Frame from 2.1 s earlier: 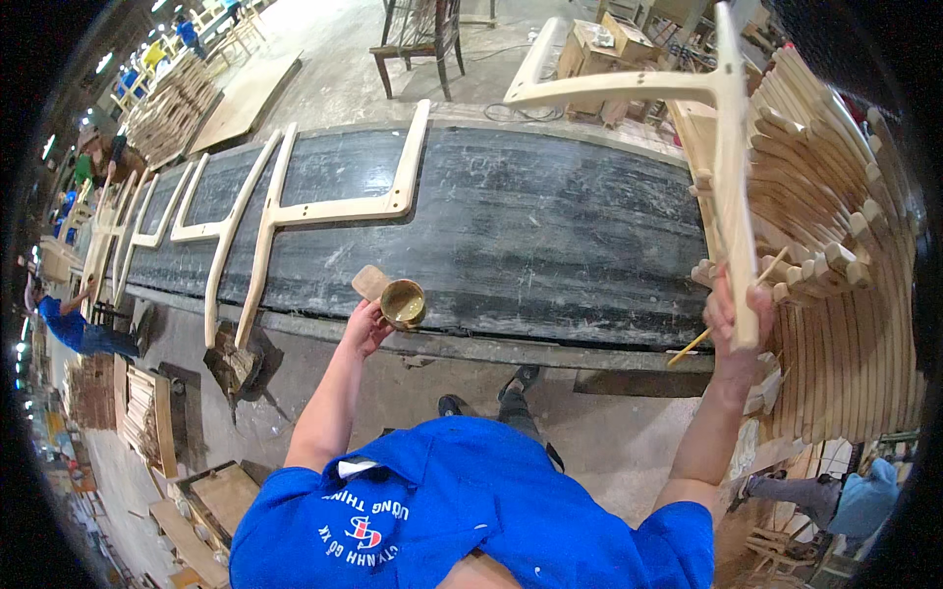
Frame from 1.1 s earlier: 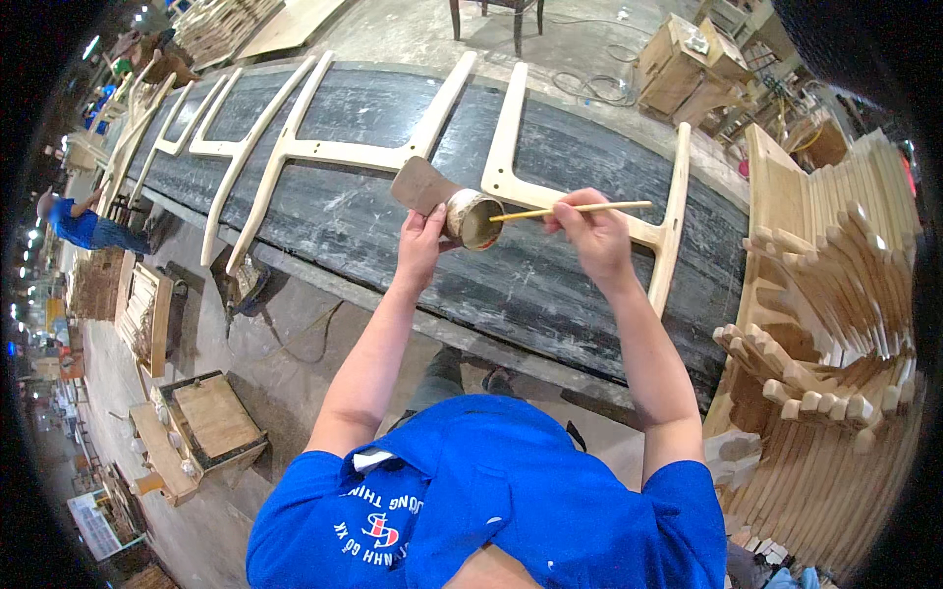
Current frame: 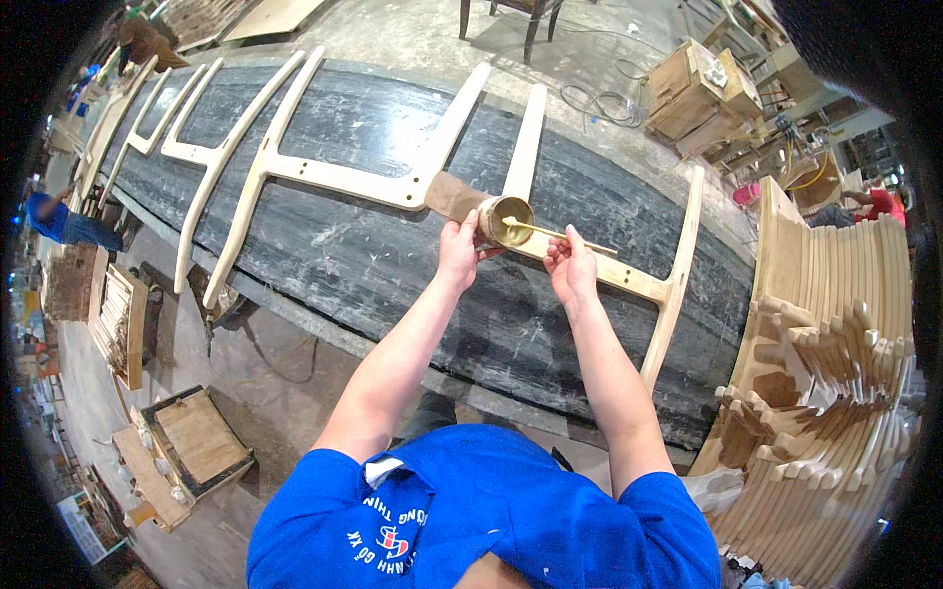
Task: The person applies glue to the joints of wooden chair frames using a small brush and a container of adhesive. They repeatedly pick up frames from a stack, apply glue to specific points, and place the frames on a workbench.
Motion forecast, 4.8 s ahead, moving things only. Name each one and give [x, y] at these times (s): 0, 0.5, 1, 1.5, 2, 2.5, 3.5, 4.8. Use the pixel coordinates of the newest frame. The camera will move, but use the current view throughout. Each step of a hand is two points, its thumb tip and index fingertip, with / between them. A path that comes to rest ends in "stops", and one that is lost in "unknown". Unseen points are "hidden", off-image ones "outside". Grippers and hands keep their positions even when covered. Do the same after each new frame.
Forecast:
glue cup with wooden paddle: [504, 221] [456, 242] [447, 256] [439, 259] [435, 258] [444, 264] [583, 254] [535, 279]
thin glue brush: [560, 236] [565, 211] [541, 216] [543, 197] [529, 197] [519, 216] [652, 274] [641, 255]
left hand: [474, 209]/[484, 207] [428, 239]/[431, 232] [420, 256]/[424, 249] [413, 261]/[416, 251] [406, 259]/[412, 250] [415, 266]/[421, 258] [555, 245]/[557, 236] [514, 280]/[519, 272]
right hand: [572, 225]/[567, 235] [551, 206]/[556, 214] [528, 218]/[537, 220] [533, 198]/[541, 199] [521, 198]/[529, 198] [508, 221]/[517, 222] [659, 269]/[656, 271] [636, 254]/[640, 257]

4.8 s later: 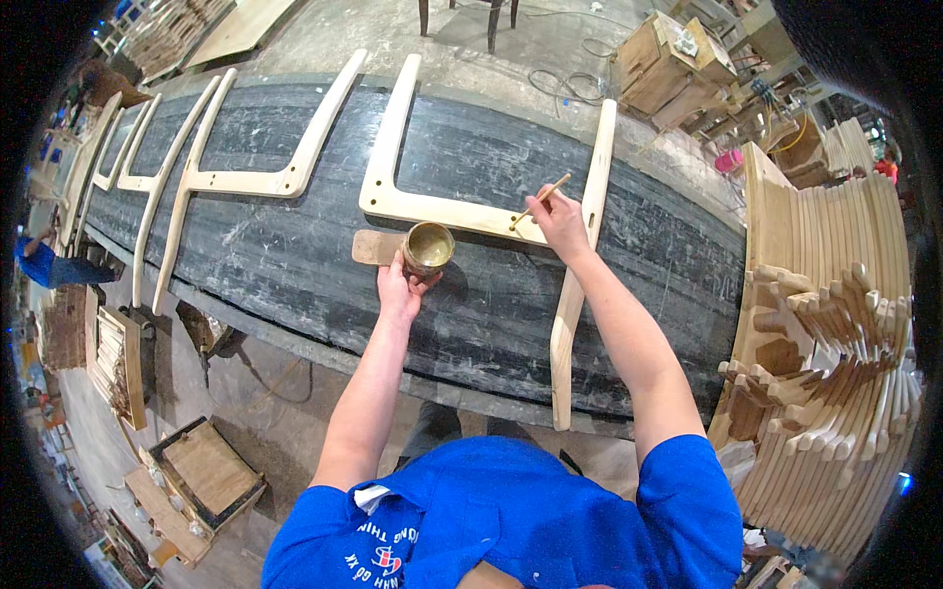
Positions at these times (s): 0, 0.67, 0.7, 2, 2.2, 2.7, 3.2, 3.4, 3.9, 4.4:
glue cup with wooden paddle: [427, 247] [458, 239] [461, 239] [591, 232] [557, 228] [494, 258] [491, 262] [495, 264] [488, 282] [603, 294]
thin glue brush: [541, 200] [547, 221] [554, 223] [644, 253] [658, 228] [628, 205] [608, 215] [612, 211] [623, 249] hidden
left hand: [401, 249]/[410, 242] [424, 234]/[428, 228] [426, 234]/[428, 227] [565, 223]/[570, 219] [531, 221]/[533, 220] [465, 255]/[468, 252] [463, 259]/[467, 254] [466, 262]/[469, 256] [458, 281]/[465, 277] [577, 300]/[586, 288]
right hand: [532, 200]/[541, 204] [537, 219]/[541, 218] [541, 223]/[543, 221] [652, 246]/[648, 253] [655, 219]/[652, 228] [614, 206]/[619, 208] [598, 215]/[604, 217] [602, 213]/[606, 215] [622, 246]/[614, 242] unknown

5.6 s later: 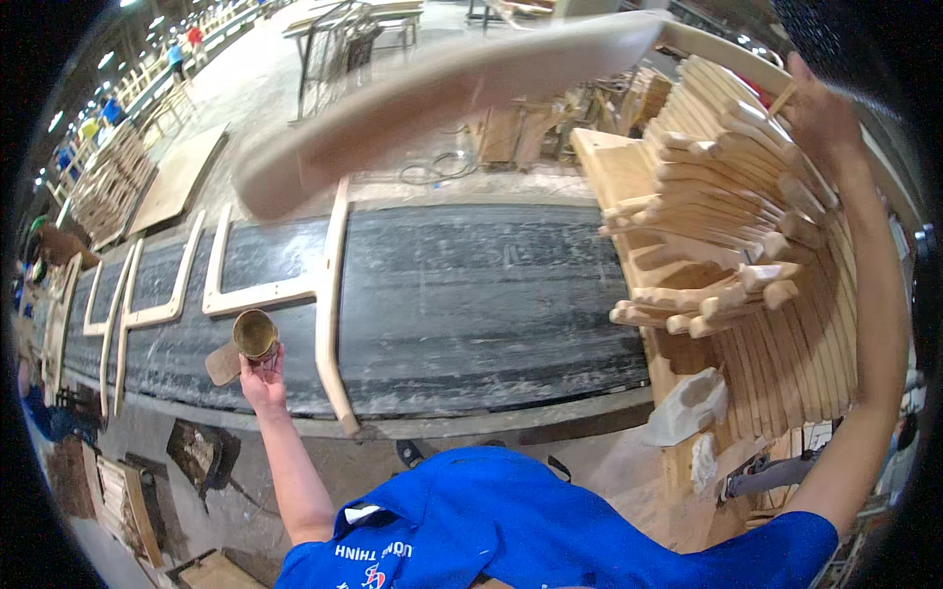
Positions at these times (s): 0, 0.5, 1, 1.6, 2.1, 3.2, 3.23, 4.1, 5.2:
glue cup with wooden paddle: [253, 334] [221, 409] [321, 358] [378, 298] [354, 280] [395, 273] [390, 277] [361, 326] [418, 275]
thin glue brush: [782, 97] [476, 191] [489, 260] [447, 273] [419, 265] [444, 249] [444, 245] [407, 254] [478, 253]
wooden chair side frame: [744, 62] [505, 202] [487, 297] stops
left hand: [238, 353]/[248, 339] [211, 426]/[215, 415] [294, 371]/[295, 364] [341, 298]/[344, 286] [328, 283]/[333, 277] [372, 273]/[378, 277] [369, 277]/[375, 281] [339, 329]/[343, 326] [393, 278]/[393, 270]
right hand: [772, 93]/[792, 64] [471, 204]/[476, 200] [477, 261]/[480, 253] [433, 269]/[433, 278] [424, 257]/[423, 258] [447, 238]/[452, 247] [445, 233]/[450, 243] [400, 258]/[410, 255] [469, 253]/[470, 258]

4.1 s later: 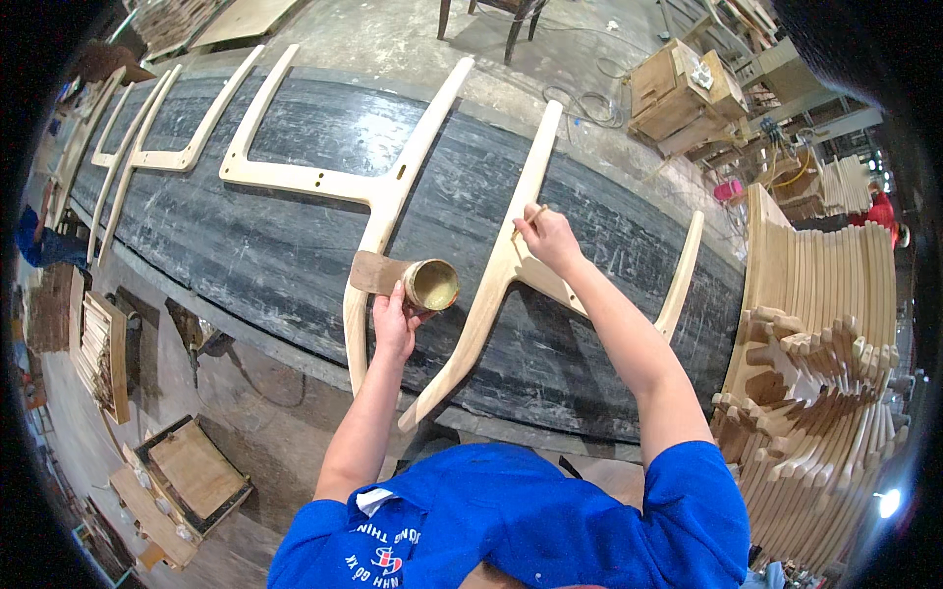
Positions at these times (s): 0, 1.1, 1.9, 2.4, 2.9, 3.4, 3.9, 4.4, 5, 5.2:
glue cup with wooden paddle: [429, 286] [547, 280] [546, 282] [489, 295] [495, 302] [521, 299] [651, 332] [655, 333] [629, 330] [606, 334]
thin glue brush: [530, 221] [630, 290] [627, 295] [606, 287] [606, 278] [611, 304] [709, 348] [706, 356] [707, 348] [692, 346]
left hand: [399, 281]/[405, 274] [515, 274]/[517, 258] [523, 273]/[525, 266] [460, 298]/[466, 289] [465, 304]/[467, 297] [494, 298]/[495, 290] [634, 330]/[632, 309] [643, 328]/[641, 317] [615, 324]/[616, 323] [591, 332]/[590, 326]
right hand: [519, 220]/[533, 223] [622, 285]/[617, 289] [640, 288]/[637, 298] [597, 285]/[604, 290] [596, 278]/[603, 281] [608, 302]/[612, 296] [706, 344]/[702, 344] [712, 354]/[710, 351] [707, 341]/[703, 347] [688, 342]/[688, 347]

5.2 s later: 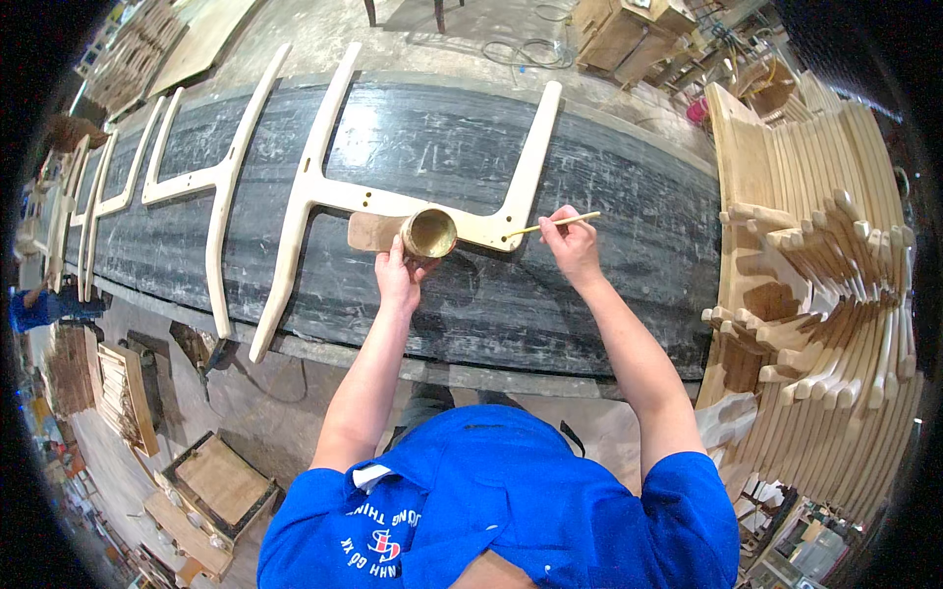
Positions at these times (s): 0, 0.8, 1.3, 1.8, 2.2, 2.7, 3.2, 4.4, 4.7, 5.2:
glue cup with wooden paddle: [429, 234] [414, 252] [399, 249] [409, 249] [538, 208] [558, 255] [500, 278] [475, 312] [461, 315] [492, 327]
thin glue brush: [554, 224] [549, 204] [525, 208] [746, 197] [822, 278] [827, 227] [753, 268] hidden hidden [787, 409]
wooden chair side frame: hidden hidden hidden hidden hidden hidden hidden [892, 212] [901, 233] [881, 210]
left hand: [398, 234]/[406, 230] [383, 255]/[390, 252] [371, 253]/[376, 245] [377, 250]/[382, 245] [512, 206]/[515, 196] [543, 251]/[540, 235] [485, 279]/[480, 267] [452, 325]/[452, 308] [445, 321]/[446, 309] [470, 334]/[474, 320]
right hand: [544, 219]/[552, 227] [541, 202]/[550, 208] [518, 215]/[522, 212] [761, 181]/[740, 178] [866, 286]/[857, 278] [874, 228]/[861, 218] [800, 262]/[787, 256] [885, 169]/[879, 177] unknown

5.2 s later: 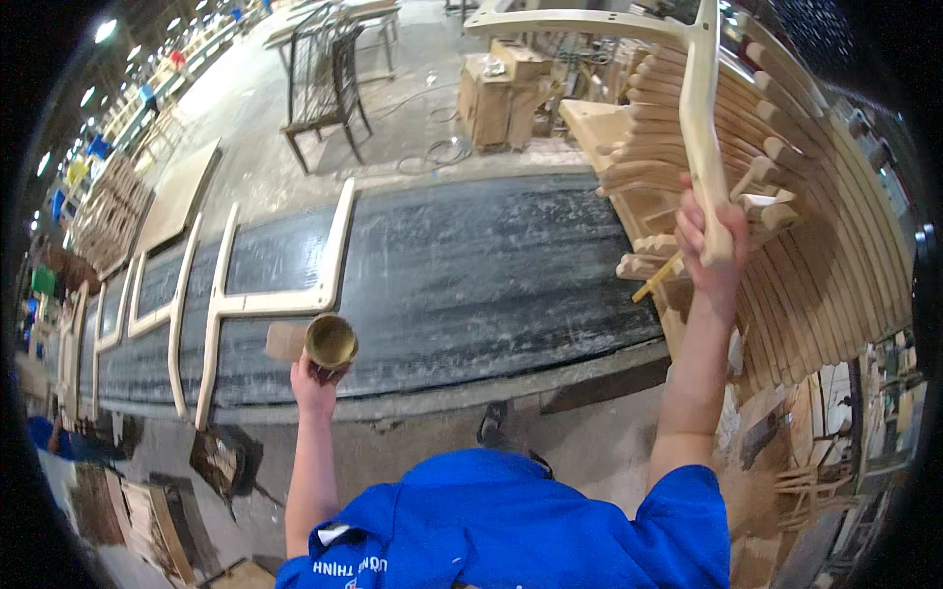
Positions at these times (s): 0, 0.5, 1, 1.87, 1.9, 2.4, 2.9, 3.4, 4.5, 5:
glue cup with wooden paddle: [330, 342] [329, 366] [374, 336] [345, 300] [345, 300] [384, 301] [361, 350] [357, 373] [355, 343] [397, 271]
thin glue brush: [659, 275] [642, 377] [614, 277] [401, 287] [400, 288] [430, 289] [414, 277] [404, 285] [400, 273] [465, 242]
wooden chair side frame: [604, 22] [455, 251] [470, 284] stops
left hand: [308, 346]/[316, 339] [308, 372]/[316, 365] [345, 339]/[345, 334] [314, 310]/[314, 299] [314, 310]/[314, 301] [356, 308]/[361, 304] [340, 363]/[344, 358] [337, 389]/[339, 384] [334, 351]/[340, 349] [370, 280]/[370, 274]
right hand: [734, 200]/[691, 180] [652, 376]/[617, 362] [609, 260]/[608, 267] [412, 270]/[409, 279] [414, 271]/[411, 280] [443, 274]/[442, 284] [410, 275]/[416, 276] [398, 285]/[405, 282] [395, 275]/[400, 272] [459, 242]/[458, 247]

